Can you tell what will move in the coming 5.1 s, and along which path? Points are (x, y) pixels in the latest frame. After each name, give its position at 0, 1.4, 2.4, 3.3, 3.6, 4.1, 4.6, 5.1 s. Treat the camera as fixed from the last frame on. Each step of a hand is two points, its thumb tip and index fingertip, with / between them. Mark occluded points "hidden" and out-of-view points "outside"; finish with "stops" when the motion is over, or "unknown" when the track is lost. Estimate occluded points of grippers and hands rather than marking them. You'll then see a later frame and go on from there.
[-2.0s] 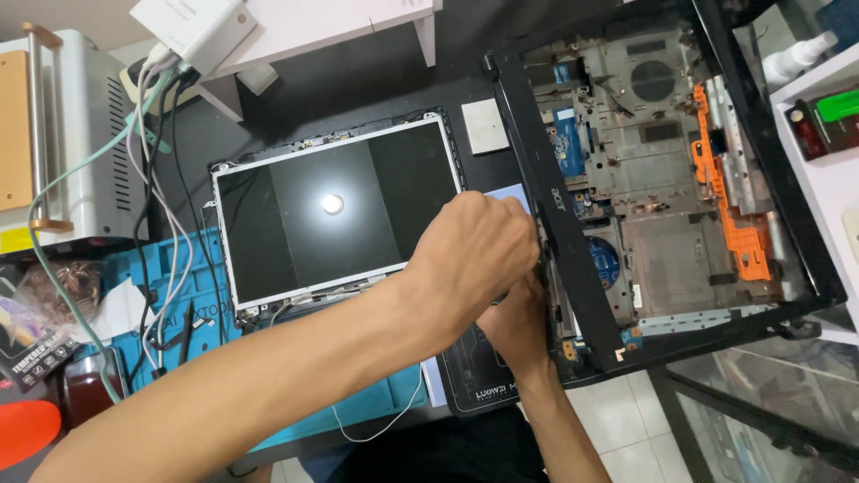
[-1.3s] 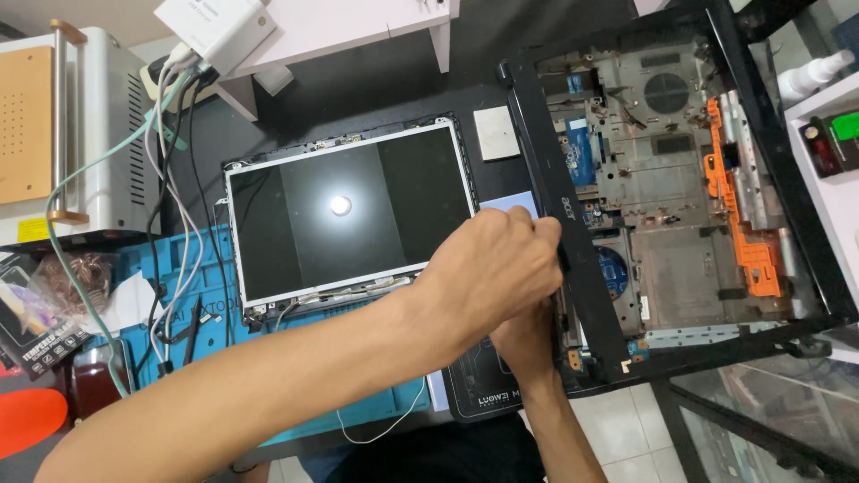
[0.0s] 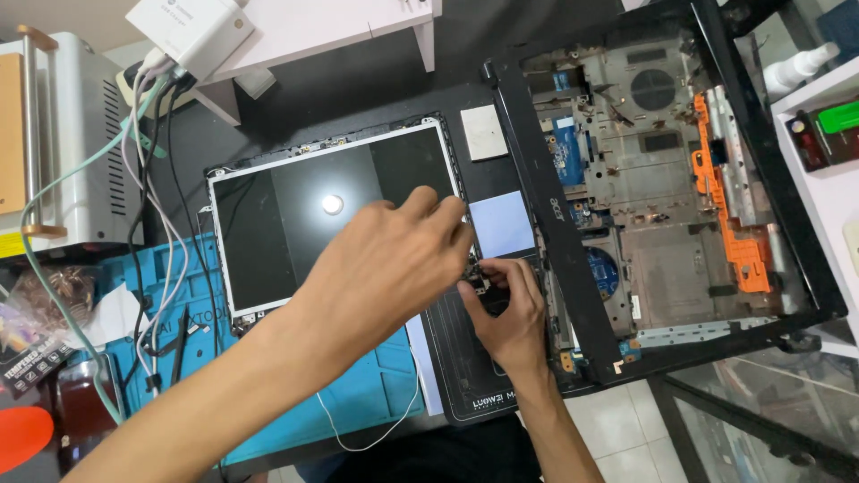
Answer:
black-handled screwdriver: (471, 255) (184, 398) (189, 403) (189, 403) (189, 403) (189, 403) (189, 394) (267, 272)
long metal hinge bracket with bent tip: (463, 201) (463, 201) (469, 217) (474, 216) (483, 215) (470, 214) stops
left hand: (420, 260)/(423, 245) (175, 434)/(168, 433) (419, 328)/(411, 291) (415, 329)/(412, 291) (413, 330)/(409, 291) (363, 366)/(354, 336) (185, 425)/(170, 423) (233, 301)/(227, 282)
right hand: (465, 284)/(484, 262) (459, 292)/(470, 271) (459, 300)/(481, 279) (474, 293)/(498, 275) (487, 290)/(507, 271) (483, 275)/(480, 247) (480, 247)/(477, 225) (467, 222)/(473, 228)

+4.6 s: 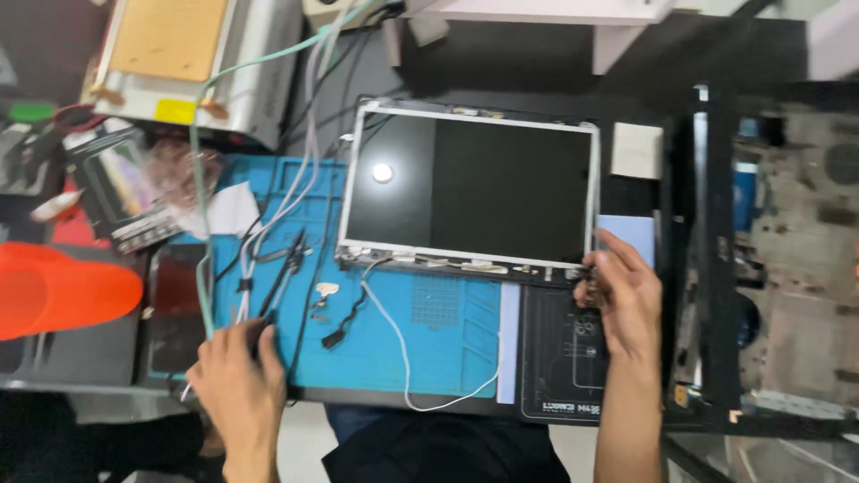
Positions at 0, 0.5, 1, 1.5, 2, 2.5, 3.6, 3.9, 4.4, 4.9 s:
black-handled screwdriver: (274, 303) (414, 212) (593, 90) hidden hidden hidden hidden hidden hidden hidden
left hand: (270, 330)/(257, 323) (390, 228)/(394, 209) (584, 56)/(585, 59) (605, 69)/(613, 66) (615, 73)/(609, 74) (672, 64)/(653, 76) (648, 80)/(638, 94) (652, 78)/(644, 89) (659, 75)/(651, 77) (651, 63)/(638, 70)
right hand: (601, 257)/(598, 235) (594, 229)/(592, 237) (597, 220)/(599, 233) (596, 218)/(598, 232) (594, 220)/(597, 232) (586, 222)/(593, 232) (592, 222)/(596, 234) stops

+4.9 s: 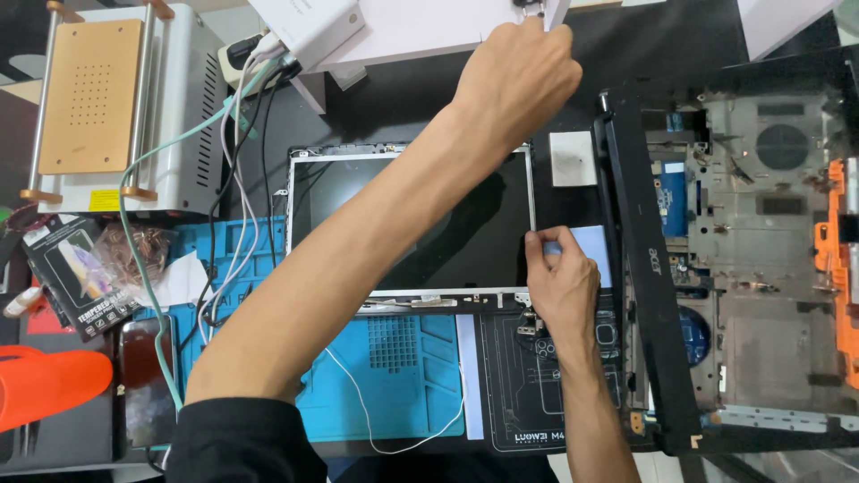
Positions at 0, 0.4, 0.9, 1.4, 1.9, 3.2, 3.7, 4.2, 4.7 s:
black-handled screwdriver: hidden hidden hidden hidden (487, 103) (363, 350) (304, 356) (230, 375) (226, 392)
long metal hinge bracket with bent tip: (533, 223) (533, 222) (533, 224) (533, 223) (538, 220) (499, 238) (461, 253) (525, 210) (509, 247)
left hand: (547, 73)/(536, 82) (553, 68)/(543, 74) (541, 71)/(533, 79) (551, 70)/(544, 71) (486, 91)/(465, 76) (350, 353)/(349, 348) (290, 370)/(288, 365) (230, 398)/(222, 396) (373, 386)/(368, 372)
right hand: (531, 235)/(539, 245) (532, 234)/(539, 243) (532, 234)/(540, 245) (531, 234)/(538, 244) (531, 234)/(541, 247) (472, 298)/(472, 293) (455, 310)/(444, 274) (514, 256)/(498, 282) (496, 288)/(473, 312)

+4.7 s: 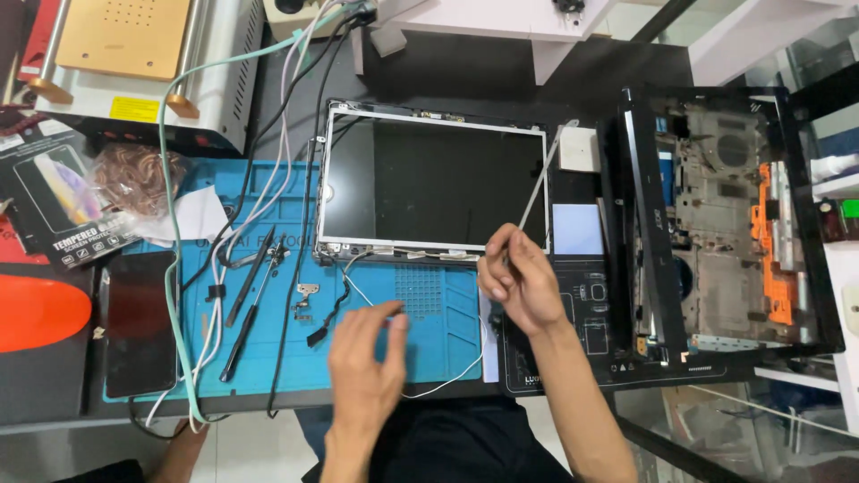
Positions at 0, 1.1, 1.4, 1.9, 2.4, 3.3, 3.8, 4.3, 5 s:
long metal hinge bracket with bent tip: (534, 196) (448, 229) (457, 222) (467, 219) (480, 222) (459, 236) (536, 223) (632, 197) (713, 194)
long straight metal hinge bracket: (314, 215) (314, 215) (314, 215) (314, 215) (285, 234) (388, 216) (515, 214) (616, 187) (719, 203)
left hand: (402, 318)/(395, 306) (240, 364)/(223, 355) (244, 347)/(232, 346) (294, 322)/(280, 303) (246, 338)/(239, 335) (360, 339)/(354, 331) (465, 342)/(480, 321) (555, 330)/(574, 309) (491, 290)/(498, 270)
right hand: (519, 232)/(496, 254) (435, 289)/(426, 296) (439, 289)/(427, 295) (442, 289)/(430, 293) (442, 295)/(433, 275) (439, 306)/(425, 294) (500, 293)/(486, 295) (579, 304)/(574, 259) (708, 278)/(710, 253)

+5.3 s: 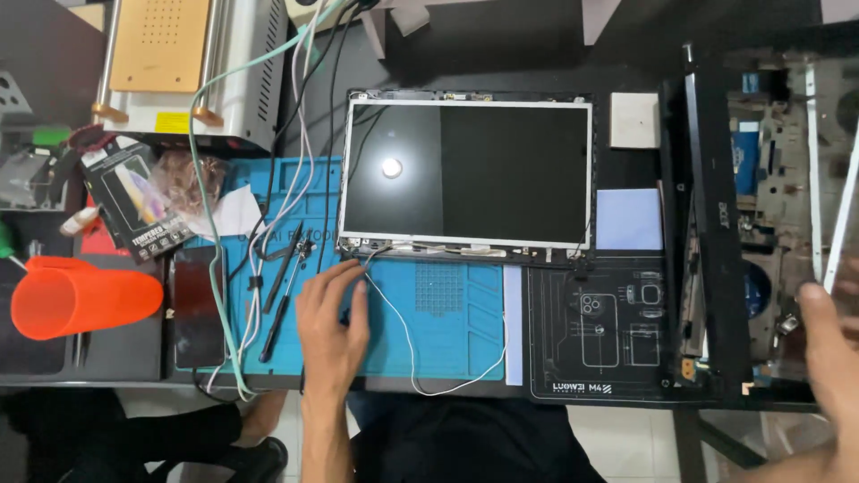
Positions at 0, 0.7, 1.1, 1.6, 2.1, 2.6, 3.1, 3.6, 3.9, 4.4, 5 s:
long straight metal hinge bracket: (844, 208) hidden hidden hidden hidden hidden hidden hidden hidden (853, 190) (853, 190)
laptop LCD screen assembly with cables: (467, 174) (467, 174) (467, 174) (457, 182) (468, 179) (468, 188) (471, 211) stops
left hand: (364, 286)/(364, 270) (361, 298)/(354, 284) (360, 306)/(354, 300) (335, 263)/(312, 236) (339, 257)/(325, 237) (342, 272)/(315, 254) (340, 290)/(321, 269) (341, 289)/(327, 270) (344, 288)/(335, 276) stops
right hand: (808, 303)/(838, 299) (547, 281)/(547, 259) (559, 275)/(560, 258) (562, 259)/(592, 222) (567, 260)/(614, 226) (579, 261)/(620, 226) (575, 292)/(602, 250) (571, 293)/(588, 296) (582, 289)/(592, 297) (620, 285)/(614, 285) (587, 283)/(602, 272)

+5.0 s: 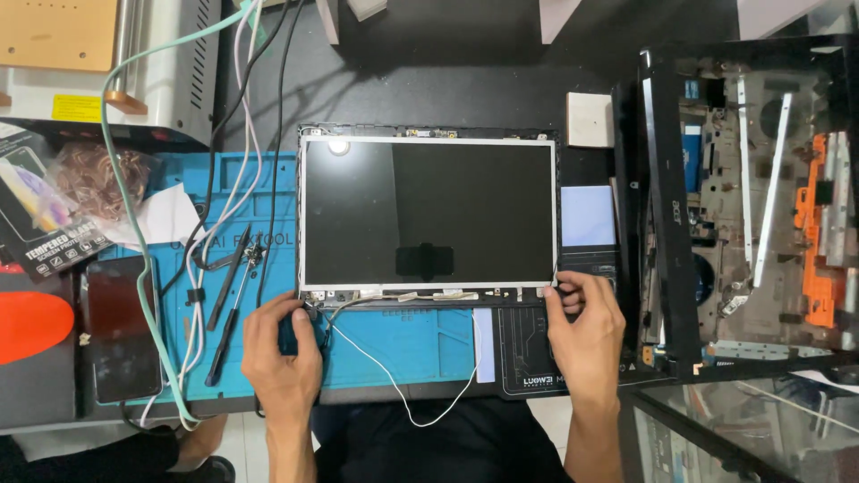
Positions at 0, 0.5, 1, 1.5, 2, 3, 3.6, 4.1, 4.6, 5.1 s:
right hand: (548, 288)/(562, 277) (539, 294)/(555, 296) (555, 283)/(571, 273) (553, 273)/(555, 256) (547, 262)/(546, 254) (549, 216)/(554, 220) (558, 183)/(559, 182) (558, 157)/(560, 166) (570, 151)/(570, 156) (557, 141)/(560, 145)

